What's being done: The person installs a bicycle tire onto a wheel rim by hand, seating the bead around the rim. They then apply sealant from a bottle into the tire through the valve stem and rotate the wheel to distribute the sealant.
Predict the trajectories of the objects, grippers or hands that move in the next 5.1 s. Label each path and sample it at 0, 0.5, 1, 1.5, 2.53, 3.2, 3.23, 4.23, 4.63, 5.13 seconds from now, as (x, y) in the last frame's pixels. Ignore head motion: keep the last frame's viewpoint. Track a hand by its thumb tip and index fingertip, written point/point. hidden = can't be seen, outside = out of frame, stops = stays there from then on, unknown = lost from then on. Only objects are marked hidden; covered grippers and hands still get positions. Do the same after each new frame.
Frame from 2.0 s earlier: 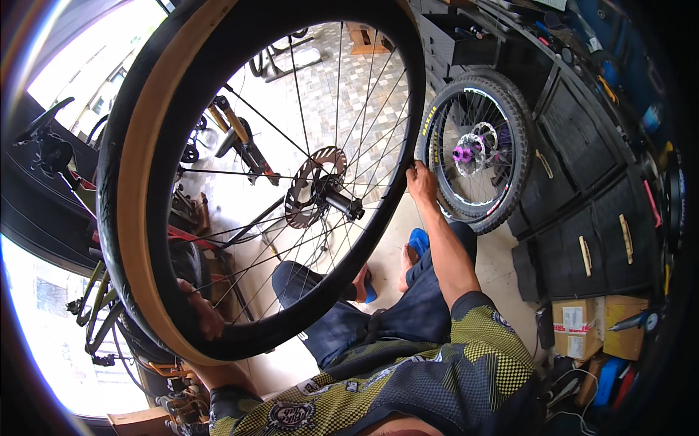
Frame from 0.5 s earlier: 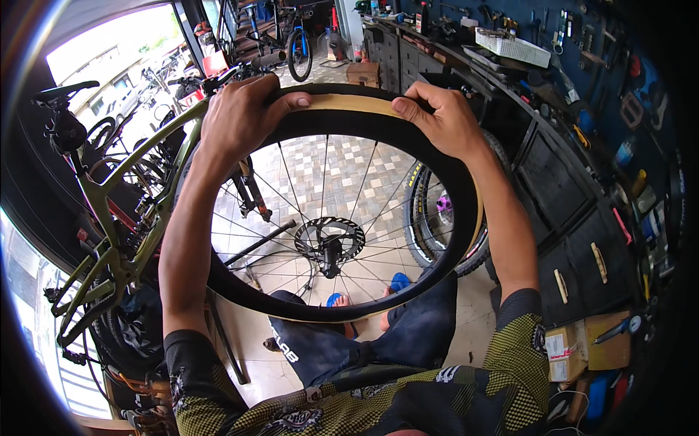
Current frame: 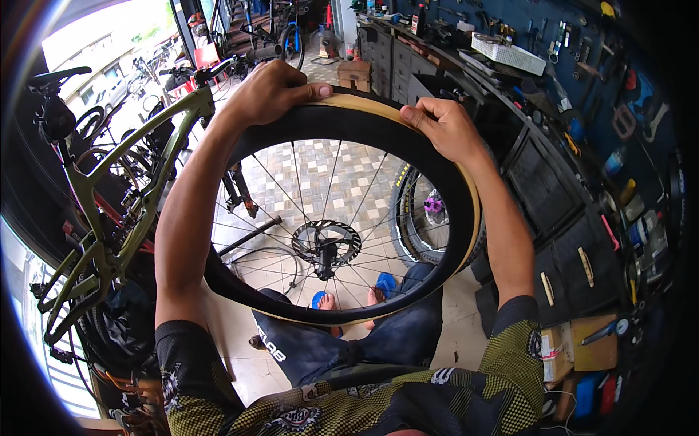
black bicycle wheel with tan-wall tire: (328, 229) (327, 229) (325, 232) (323, 230) (359, 211) (381, 216) (382, 216) (420, 199) (430, 211) (416, 206)
left hand: (331, 90)/(292, 102) (263, 98)/(249, 120) (250, 84)/(242, 126) (195, 144)/(201, 181) (218, 142)/(229, 167) (246, 111)/(250, 154) (245, 113)/(249, 156) (264, 149)/(278, 178) (261, 152)/(277, 185) (271, 165)/(268, 161)
right hand: (398, 111)/(415, 124) (332, 105)/(363, 99) (258, 119)/(310, 100) (263, 111)/(306, 97) (247, 128)/(264, 94) (260, 125)/(291, 103) (265, 118)/(296, 98) (295, 122)/(316, 95) (290, 131)/(304, 100) (271, 128)/(274, 114)

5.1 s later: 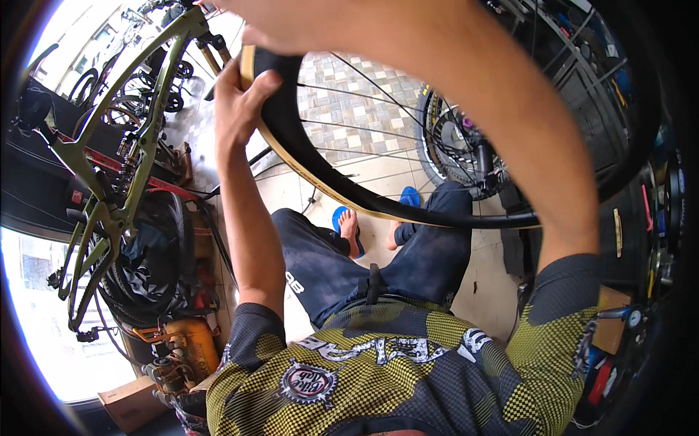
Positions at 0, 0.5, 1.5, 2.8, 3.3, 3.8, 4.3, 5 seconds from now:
black bicycle wheel with tan-wall tire: (464, 120) (443, 118) (401, 135) outside outside outside outside outside
left hand: (267, 68)/(266, 65) (259, 102)/(236, 99) (191, 171)/(206, 156) (389, 40)/(379, 31) (397, 22)/(392, 35) (319, 15)/(325, 27) outside outside
right hand: (254, 16)/outside (321, 234)/(325, 209) (396, 198)/(432, 172) outside outside outside outside outside

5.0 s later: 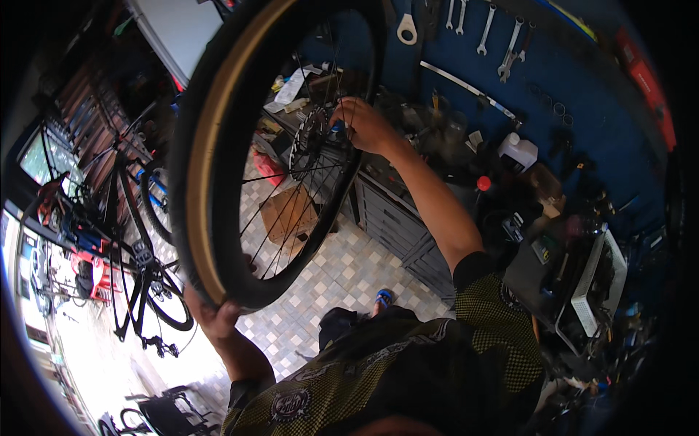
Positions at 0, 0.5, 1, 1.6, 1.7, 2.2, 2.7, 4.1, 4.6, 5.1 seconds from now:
black bicycle wheel with tan-wall tire: (295, 142) (263, 134) (260, 121) (248, 129) (245, 131) (242, 129) (245, 126) (250, 129) (240, 130) (243, 124)
black sealant bottle: (454, 202) (454, 202) (452, 201) (473, 203) (502, 179) (466, 185) (426, 185) (365, 175) (282, 138) (293, 148)
red bottle cap: (483, 183) (483, 183) (480, 187) (534, 169) (553, 201) (523, 173) (493, 149) (414, 119) (298, 70) hidden
left hand: (226, 310)/(200, 254) (175, 153)/(238, 121) (208, 117)/(231, 141) (224, 128)/(237, 152) (226, 129)/(238, 152) (228, 127)/(240, 150) (240, 145)/(255, 154) (266, 140)/(282, 120) (250, 166)/(283, 108) (274, 156)/(293, 121)
right hand: (353, 130)/(334, 123) (350, 139)/(359, 115) (448, 200)/(478, 183) (509, 179)/(537, 172) (525, 183)/(546, 185) (497, 175)/(522, 169) (473, 163)/(498, 144) (391, 154)/(425, 118) (278, 138)/(311, 61) (273, 80)/(329, 75)

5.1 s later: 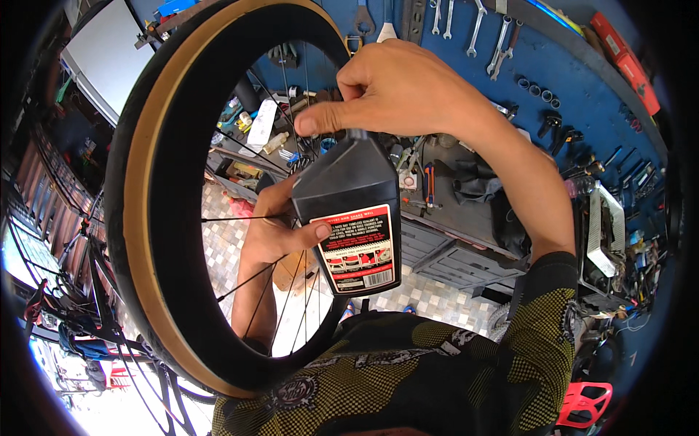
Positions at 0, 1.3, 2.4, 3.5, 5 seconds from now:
black bicycle wheel with tan-wall tire: (262, 196) (275, 197) (278, 193) (282, 197) (253, 217)
black sealant bottle: (349, 216) (372, 222) (372, 223) (374, 223) (357, 208)
red bottle cap: hidden (394, 113) (473, 222) stops
left hand: (327, 231)/(327, 176) (354, 236)/(353, 184) (347, 254)/(352, 197) (350, 251)/(356, 199) (337, 230)/(320, 179)
right hand: (311, 130)/(377, 113) (382, 140)/(384, 109) (419, 173)/(406, 133) (404, 141)/(410, 128) (392, 245)/(417, 207)

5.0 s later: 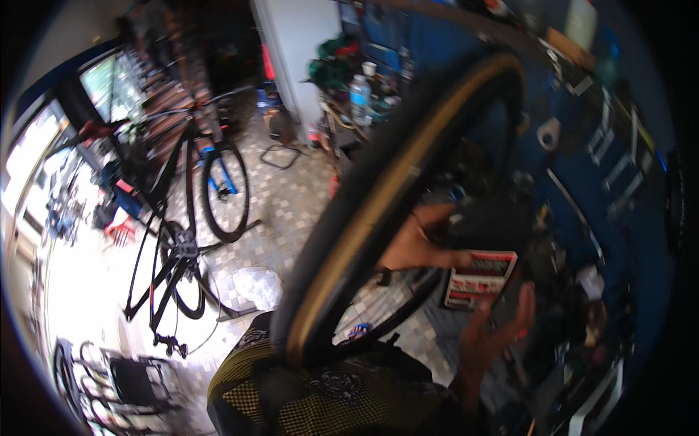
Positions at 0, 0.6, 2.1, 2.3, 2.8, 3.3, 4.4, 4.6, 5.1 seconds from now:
black bicycle wheel with tan-wall tire: (399, 213) (399, 229) (379, 214) (374, 212) (379, 214) (391, 222) (382, 204) stops
black sealant bottle: (483, 259) (496, 238) (476, 312) (473, 309) (472, 310) (475, 307) (478, 297) stops
left hand: (462, 266)/(467, 219) (474, 264)/(476, 238) (424, 285)/(424, 281) (418, 284)/(425, 278) (435, 280)/(426, 277) (435, 285)/(419, 278) stops
right hand: (482, 303)/(518, 285) (443, 272)/(513, 246) (473, 321)/(490, 311) (470, 320)/(487, 309) (469, 320)/(486, 308) (471, 312)/(489, 297) (474, 306)/(486, 283) stops

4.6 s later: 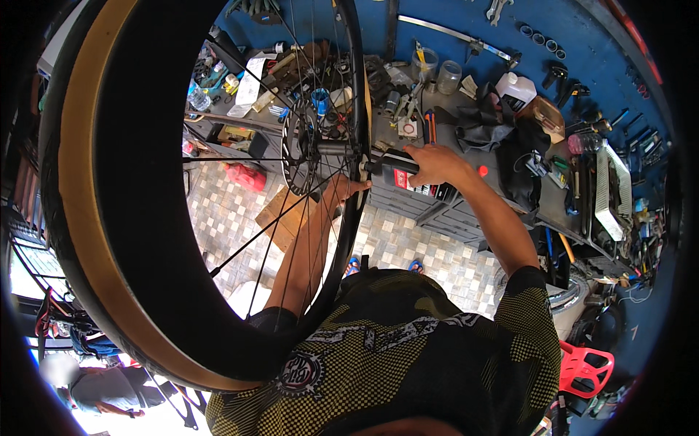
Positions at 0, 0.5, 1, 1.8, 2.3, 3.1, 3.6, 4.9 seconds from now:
right hand: (415, 182)/(412, 154) (414, 181)/(413, 156) (414, 180)/(409, 147) (413, 177)/(408, 145) (413, 179)/(411, 147) (413, 180)/(410, 147) (412, 176)/(409, 150) (409, 169)/(409, 150)

